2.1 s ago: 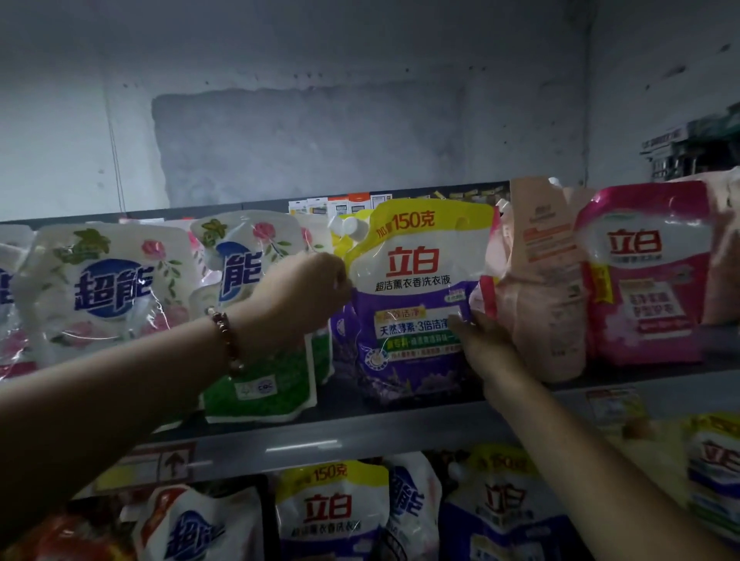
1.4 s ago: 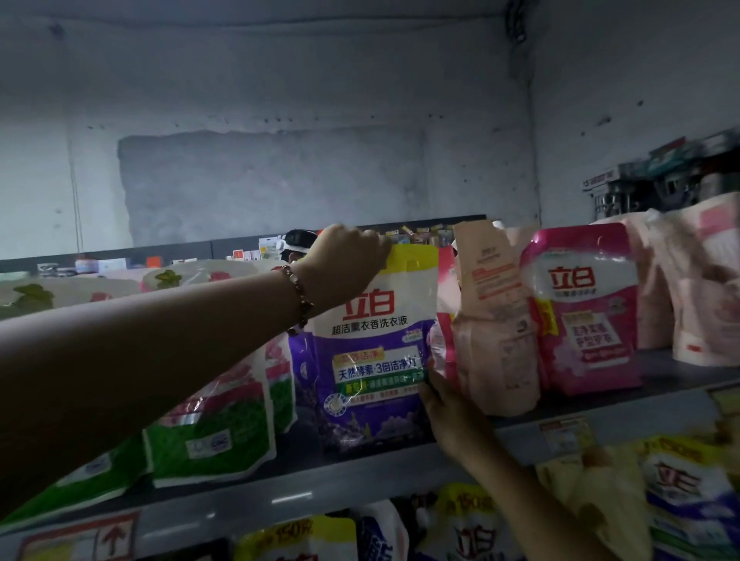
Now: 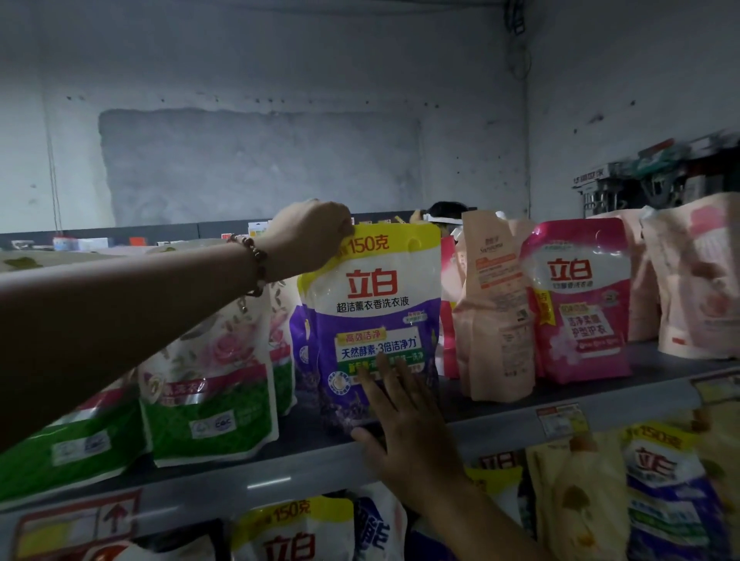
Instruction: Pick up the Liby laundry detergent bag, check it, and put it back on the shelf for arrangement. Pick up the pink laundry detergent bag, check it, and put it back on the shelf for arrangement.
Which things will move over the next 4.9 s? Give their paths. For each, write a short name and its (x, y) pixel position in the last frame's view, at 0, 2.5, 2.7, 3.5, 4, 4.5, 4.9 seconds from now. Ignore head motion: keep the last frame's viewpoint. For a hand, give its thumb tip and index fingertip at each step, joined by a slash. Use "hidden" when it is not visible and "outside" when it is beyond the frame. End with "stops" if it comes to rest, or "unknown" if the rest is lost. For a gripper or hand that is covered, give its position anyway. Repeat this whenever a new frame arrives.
white and green floral detergent bag: (208, 359) (236, 342) (236, 342) (247, 343) stops
left hand: (341, 224)/(338, 227) (183, 265)/(169, 270) (163, 299)/(168, 243) outside/(268, 473) outside outside/(635, 493) (732, 549)/(652, 446)
right hand: (353, 424)/(360, 359) (298, 399)/(300, 391) (279, 417)/(289, 389) outside/(349, 485) outside outside outside

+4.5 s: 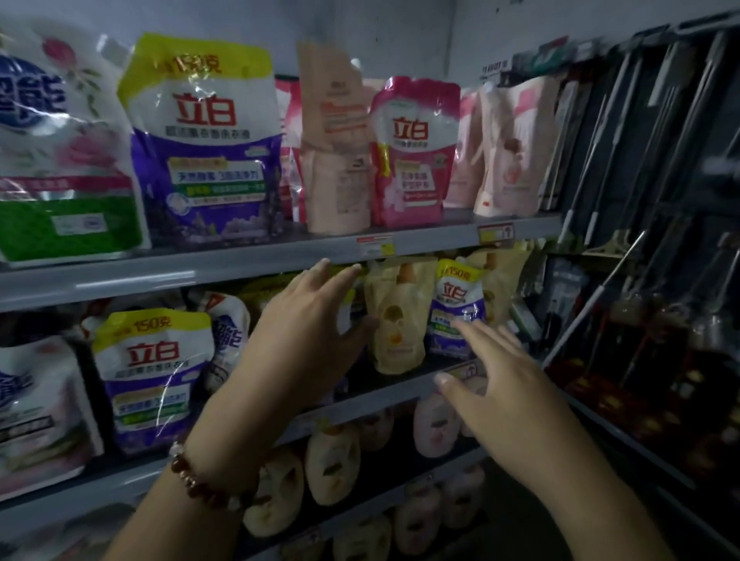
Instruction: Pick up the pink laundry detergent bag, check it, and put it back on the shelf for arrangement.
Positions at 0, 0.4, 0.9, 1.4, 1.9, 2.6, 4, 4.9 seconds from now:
pink Liby detergent bag: (413, 153) (413, 153) (413, 153) (413, 153) (481, 147) (380, 436) outside outside
left hand: (379, 311)/(360, 250) (417, 286)/(397, 237) (415, 253)/(406, 223) (413, 247)/(396, 229) (451, 214)/(445, 210) (393, 484)/(348, 451) outside outside
right hand: (435, 362)/(450, 302) (446, 314)/(451, 269) (437, 216)/(441, 194) (433, 177)/(431, 182) (529, 132)/(509, 139) (392, 445)/(367, 476) outside outside

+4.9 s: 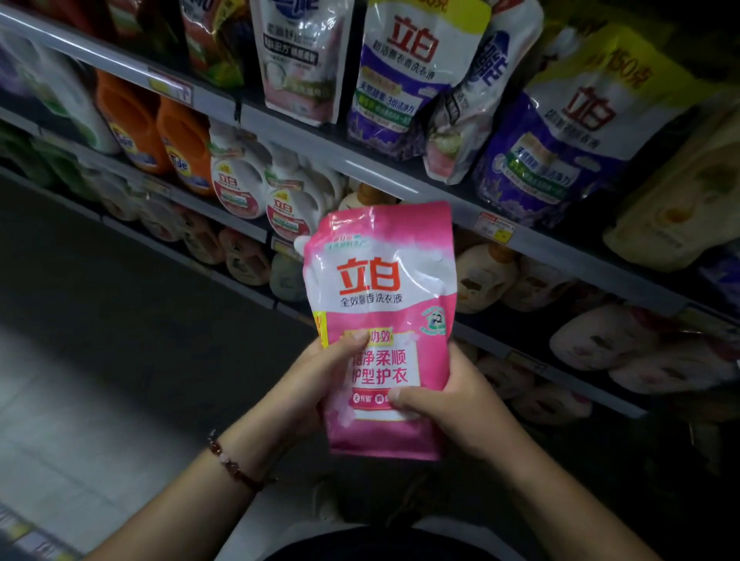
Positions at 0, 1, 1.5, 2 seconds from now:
pink Liby detergent bag: (382, 327) outside outside outside
left hand: (373, 339)/(382, 336) outside outside outside
right hand: (388, 404)/(398, 348) outside outside outside

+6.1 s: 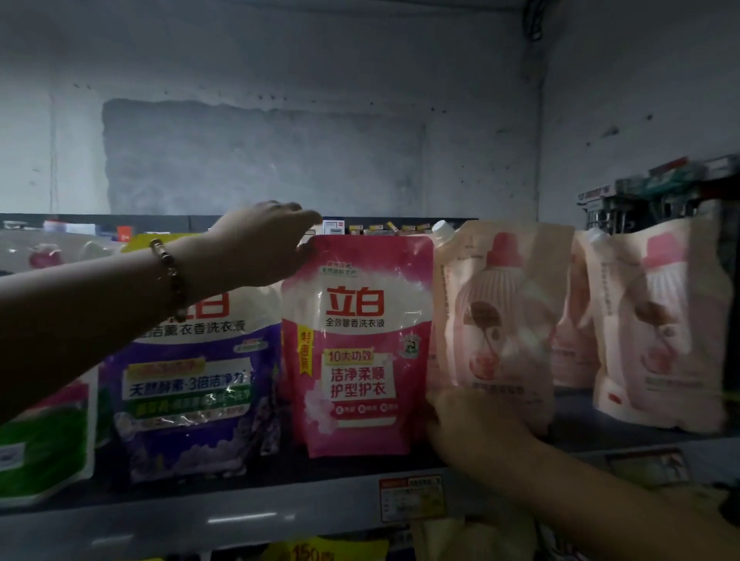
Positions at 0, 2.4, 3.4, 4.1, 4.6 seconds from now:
peach spouted detergent pouch: (661, 324) (661, 324) (642, 319) (637, 315) (630, 312)
left hand: (321, 246)/(322, 224) (537, 256)/(520, 218) (665, 355)/(618, 331) (652, 414)/(652, 335) (515, 403)/(519, 328)
right hand: (420, 415)/(420, 417) (550, 371)/(539, 347) (675, 354)/(681, 328) (638, 389)/(681, 319) (599, 400)/(657, 325)

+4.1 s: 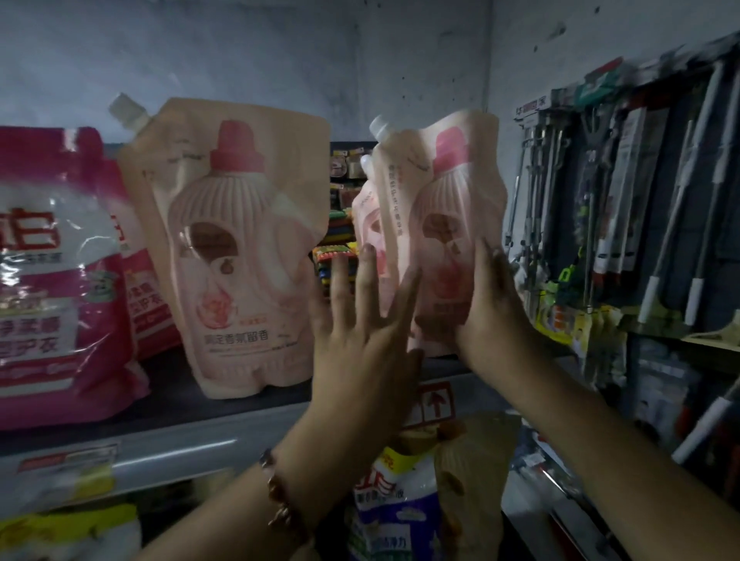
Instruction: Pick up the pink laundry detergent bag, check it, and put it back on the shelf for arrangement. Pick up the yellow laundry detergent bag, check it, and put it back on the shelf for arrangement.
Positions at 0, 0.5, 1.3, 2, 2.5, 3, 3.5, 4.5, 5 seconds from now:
peach spouted detergent pouch: (237, 249) (240, 241) (253, 337) stops
peach spouted detergent pouch: (445, 231) (449, 228) (431, 290) stops
purple and yellow Liby detergent bag: (395, 507) (395, 507) (395, 507) (395, 507) (392, 505) outside outside hidden hidden
left hand: (422, 348)/(414, 255) (285, 345)/(275, 255) (268, 504)/(270, 412) outside outside outside outside unknown
right hand: (421, 320)/(480, 233) (397, 334)/(459, 243) (348, 505)/(371, 401) outside (419, 547)/(422, 560) outside outside unknown

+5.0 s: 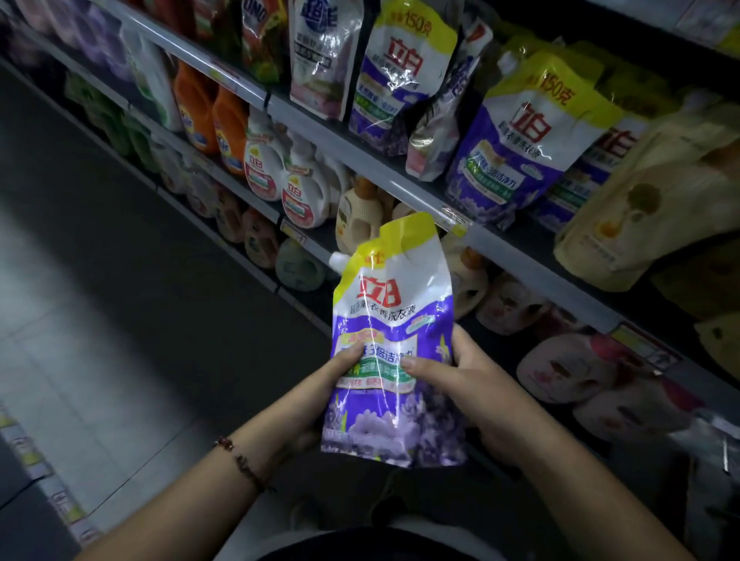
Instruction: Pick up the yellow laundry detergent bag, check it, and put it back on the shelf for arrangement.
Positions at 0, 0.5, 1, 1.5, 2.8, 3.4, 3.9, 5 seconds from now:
purple and yellow Liby detergent bag: (391, 345) (385, 375) (463, 313) (582, 274) (564, 230) (600, 222) (668, 170) (654, 191)
pale yellow spouted detergent pouch: (647, 197) (647, 197) (647, 197) (647, 197) (699, 225) outside outside outside
left hand: (372, 347)/(393, 359) (363, 383)/(373, 386) (422, 328)/(423, 318) (546, 290)/(523, 269) (543, 241)/(527, 218) (565, 214)/(564, 200) (643, 136)/(637, 135) (591, 210)/(597, 184)
right hand: (401, 362)/(406, 326) (410, 370)/(406, 353) (491, 332)/(487, 311) (596, 317)/(593, 295) (702, 246)/(693, 255) (719, 299)/outside (701, 192)/(685, 199) (702, 219)/(725, 186)

